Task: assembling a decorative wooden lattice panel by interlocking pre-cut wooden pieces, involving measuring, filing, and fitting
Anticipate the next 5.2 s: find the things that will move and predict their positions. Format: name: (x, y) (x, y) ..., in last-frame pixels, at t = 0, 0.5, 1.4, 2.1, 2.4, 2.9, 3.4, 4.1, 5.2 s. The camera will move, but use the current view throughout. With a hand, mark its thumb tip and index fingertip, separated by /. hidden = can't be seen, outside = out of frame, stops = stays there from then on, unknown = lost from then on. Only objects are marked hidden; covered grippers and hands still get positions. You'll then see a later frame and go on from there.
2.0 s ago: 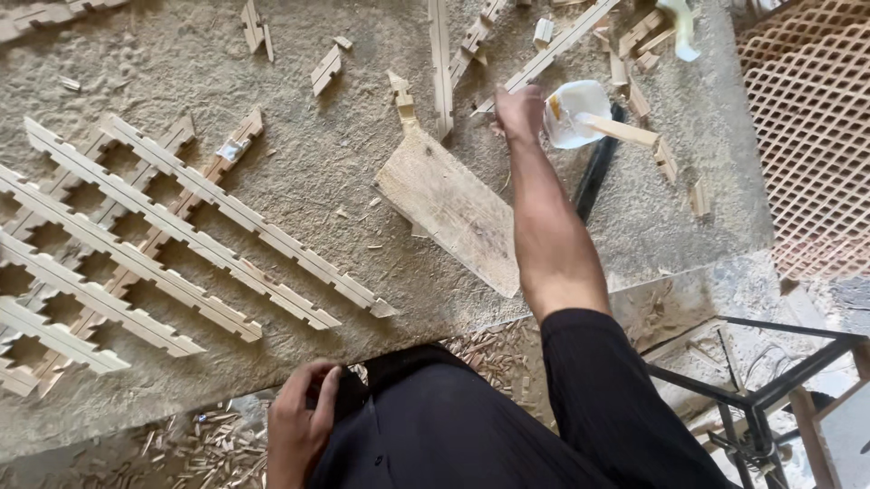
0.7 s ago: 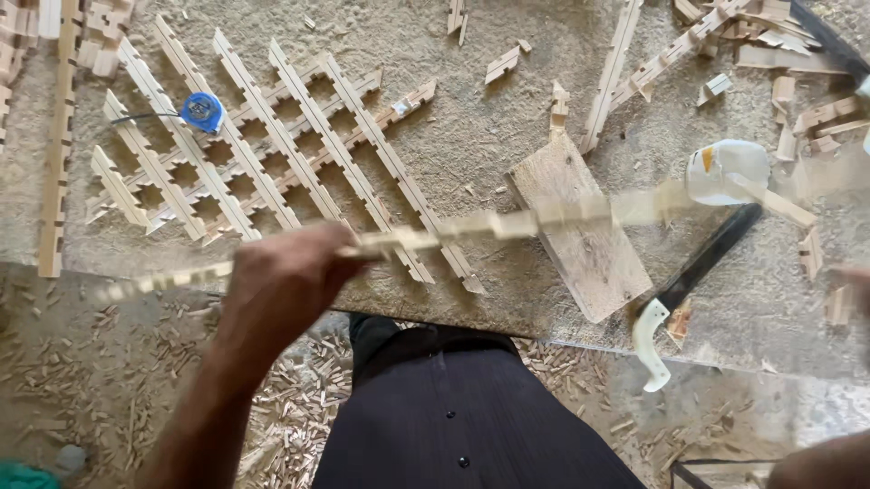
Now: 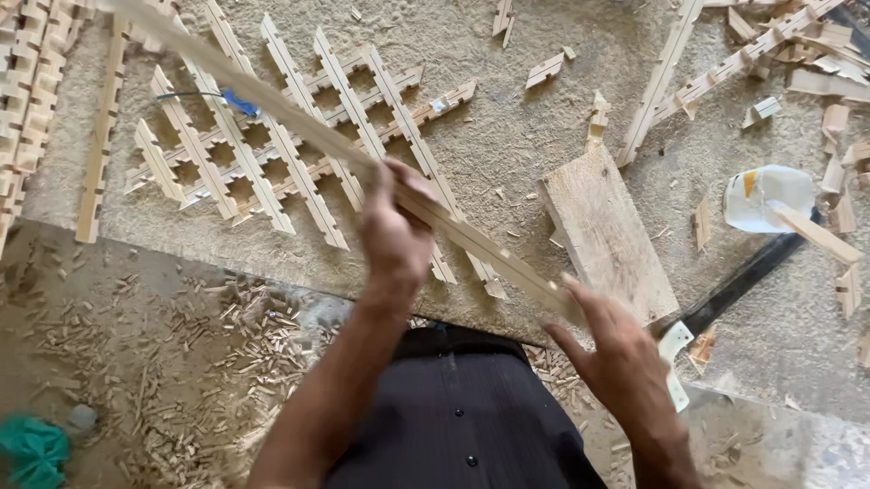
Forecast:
long notched wooden strip: (340, 149) (507, 229) (528, 244) (583, 292) (567, 247) (531, 215) (514, 223) (514, 235) (524, 251)
left hand: (379, 166)/(404, 170) (511, 317)/(517, 307) (488, 304)/(490, 302) (404, 202)/(426, 163) (389, 203)/(386, 164) (454, 289)/(453, 271) (467, 308)/(465, 293) (468, 315)/(467, 300) (461, 320)/(457, 303)
right hand: (548, 340)/(568, 285) (589, 410)/(602, 383) (612, 410)/(626, 385) (835, 425)/(844, 401) (721, 427)/(721, 446) (619, 396)/(640, 384) (609, 410)/(625, 377) (601, 419)/(615, 382) (621, 417)/(611, 387)

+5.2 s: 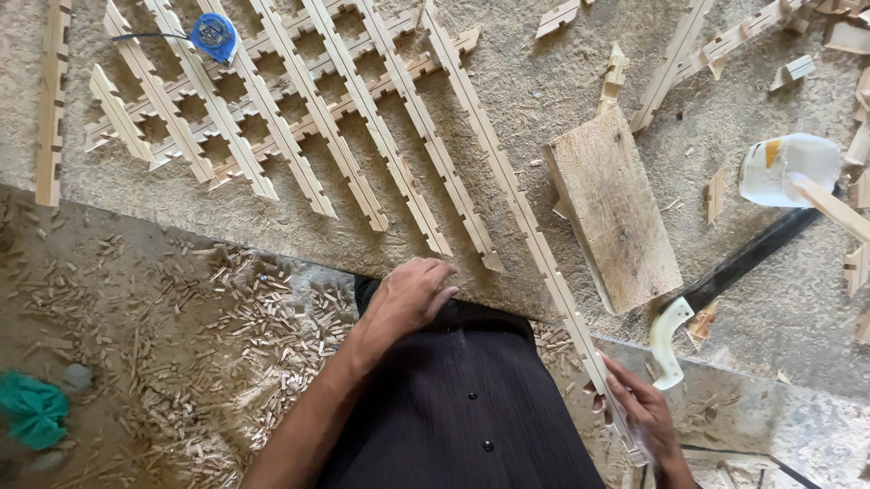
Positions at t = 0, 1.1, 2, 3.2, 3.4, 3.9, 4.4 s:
long notched wooden strip: (523, 217) (552, 181) (536, 214) (542, 251) (573, 217) (538, 205) (517, 206)
left hand: (456, 290)/(453, 272) (457, 292)/(450, 280) (341, 107)/(268, 40) (311, 135)/(303, 150) (307, 133)/(315, 133) (422, 234)/(427, 233) (452, 282)/(454, 280)
right hand: (614, 386)/(606, 357) (631, 371)/(635, 346) (696, 412)/(686, 398) (736, 403)/(731, 396) (720, 403)/(716, 393) (632, 384)/(633, 370) (594, 379)/(602, 378)

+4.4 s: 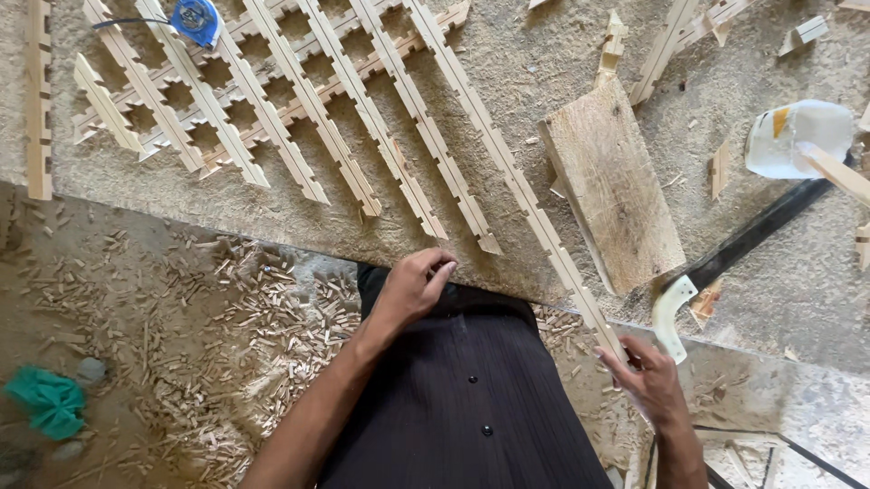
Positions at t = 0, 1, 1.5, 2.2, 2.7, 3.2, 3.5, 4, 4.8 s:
long notched wooden strip: (519, 187) (456, 121) (375, 36) (345, 80) (306, 114) (424, 68) (403, 63) (407, 125) (418, 181)
hand saw with white handle: (734, 247) (734, 247) (734, 247) (734, 247) (734, 247) (734, 247) (734, 247) (748, 250) (677, 313)
rectangular wooden block: (614, 186) (614, 186) (614, 186) (614, 186) (614, 186) (614, 186) (614, 186) (614, 186) (641, 230)
left hand: (454, 267)/(456, 264) (452, 231)/(467, 90) (389, 82)/(425, 129) (389, 114)/(425, 151) (437, 180)/(444, 157) (567, 171)/(585, 118) (596, 157)/(615, 137) (610, 123)/(634, 103) (612, 176)/(642, 151)

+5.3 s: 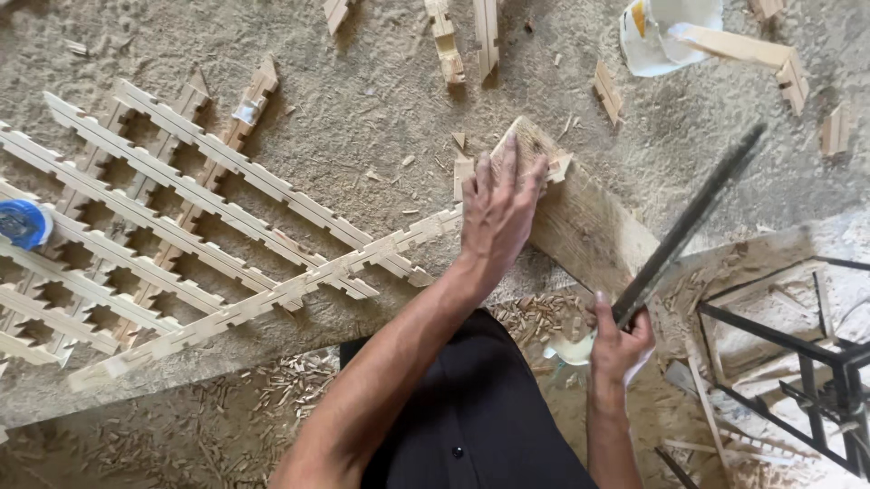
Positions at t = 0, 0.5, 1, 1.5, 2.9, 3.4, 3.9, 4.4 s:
long notched wooden strip: (326, 274) (281, 239) (318, 254) (375, 277) (332, 222) (354, 234) (361, 224) (357, 237)
hand saw with white handle: (663, 258) (600, 181) (602, 221) (641, 221) (586, 190) (550, 183) (532, 193) (526, 199)
rectangular wooden block: (571, 211) (507, 154) (505, 150) (572, 190) (536, 146) stops
left hand: (535, 188)/(536, 159) (457, 134)/(463, 112) (478, 114)/(463, 79) (523, 172)/(523, 128) (528, 109)/(538, 95) (525, 140)/(524, 92) (479, 165)/(471, 144) (484, 173)/(477, 145)
right hand: (596, 294)/(609, 296) (557, 256)/(562, 250) (574, 286)/(574, 270) (592, 276)/(609, 260) (568, 281)/(592, 233) (537, 278)/(562, 228) (520, 280)/(538, 245) (512, 285)/(521, 258)

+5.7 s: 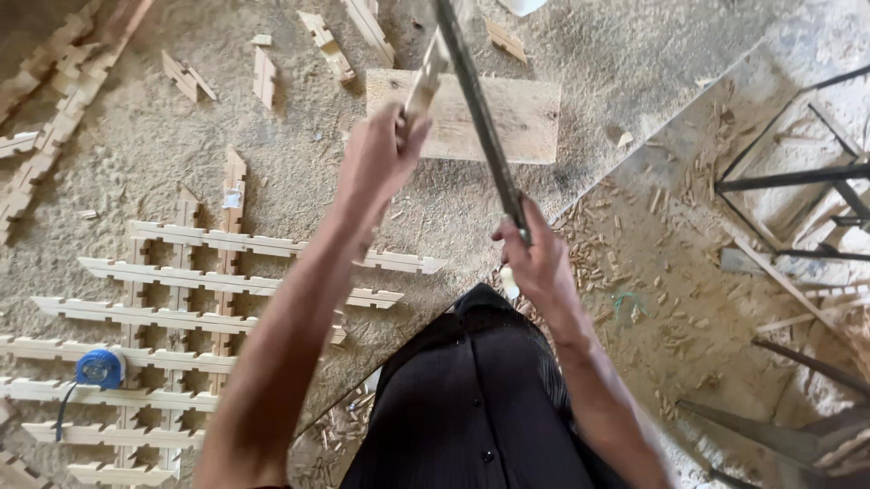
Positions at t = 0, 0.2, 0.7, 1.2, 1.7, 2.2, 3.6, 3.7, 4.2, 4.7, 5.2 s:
long notched wooden strip: (374, 224) (299, 230) (604, 52) (502, 143) (519, 147) (558, 131) (580, 79) (582, 81) (578, 74) (580, 27) (583, 103)
hand saw with white handle: (489, 143) (543, 109) outside (522, 106) (516, 116) (514, 132) (458, 105) (460, 107) (471, 114) (460, 125) (462, 126)
left hand: (428, 129)/(417, 133) (389, 37)/(381, 47) outside (429, 95)/(454, 122) (384, 111)/(377, 87) (418, 83)/(418, 59) (417, 77)/(415, 65) (424, 76)/(419, 64) (420, 83)/(423, 68) (419, 87)/(412, 84) (412, 82)/(405, 66)
right hand: (506, 222)/(506, 190) (558, 201)/(552, 171) outside/(841, 334) (546, 181)/(556, 147) (547, 176)/(539, 149) (544, 200)/(540, 183) (485, 180)/(486, 148) (486, 178)/(483, 149) (503, 183)/(501, 154) (490, 192)/(488, 168) (500, 189)/(497, 161)

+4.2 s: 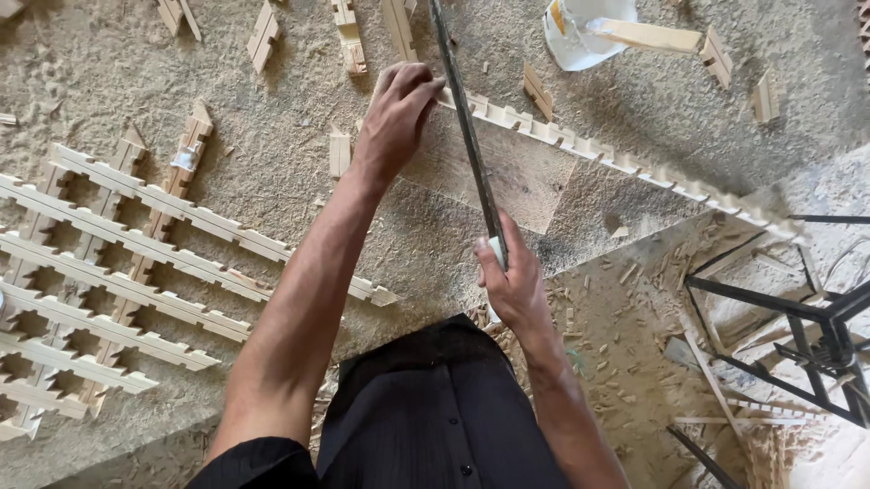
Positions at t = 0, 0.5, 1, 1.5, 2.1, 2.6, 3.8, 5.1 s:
long notched wooden strip: (598, 152) (616, 108) (592, 181) (579, 213) (588, 208) (583, 224) (577, 220) (631, 351)
hand saw with white handle: (474, 156) (459, 163) (462, 163) (447, 153) (458, 178) (446, 156) (458, 222) (516, 191)
left hand: (433, 100)/(441, 85) (430, 105)/(424, 99) (426, 94)/(424, 74) (423, 100)/(420, 80) (430, 105)/(426, 79) (430, 108)/(425, 82) (415, 123)/(421, 91) (428, 103)/(421, 80)
right hand: (483, 241)/(492, 208) (466, 246)/(475, 214) (479, 245)/(486, 211) (457, 231)/(463, 214) (469, 257)/(470, 241) (460, 230)/(453, 229) (464, 309)/(468, 292) (528, 309)/(532, 283)

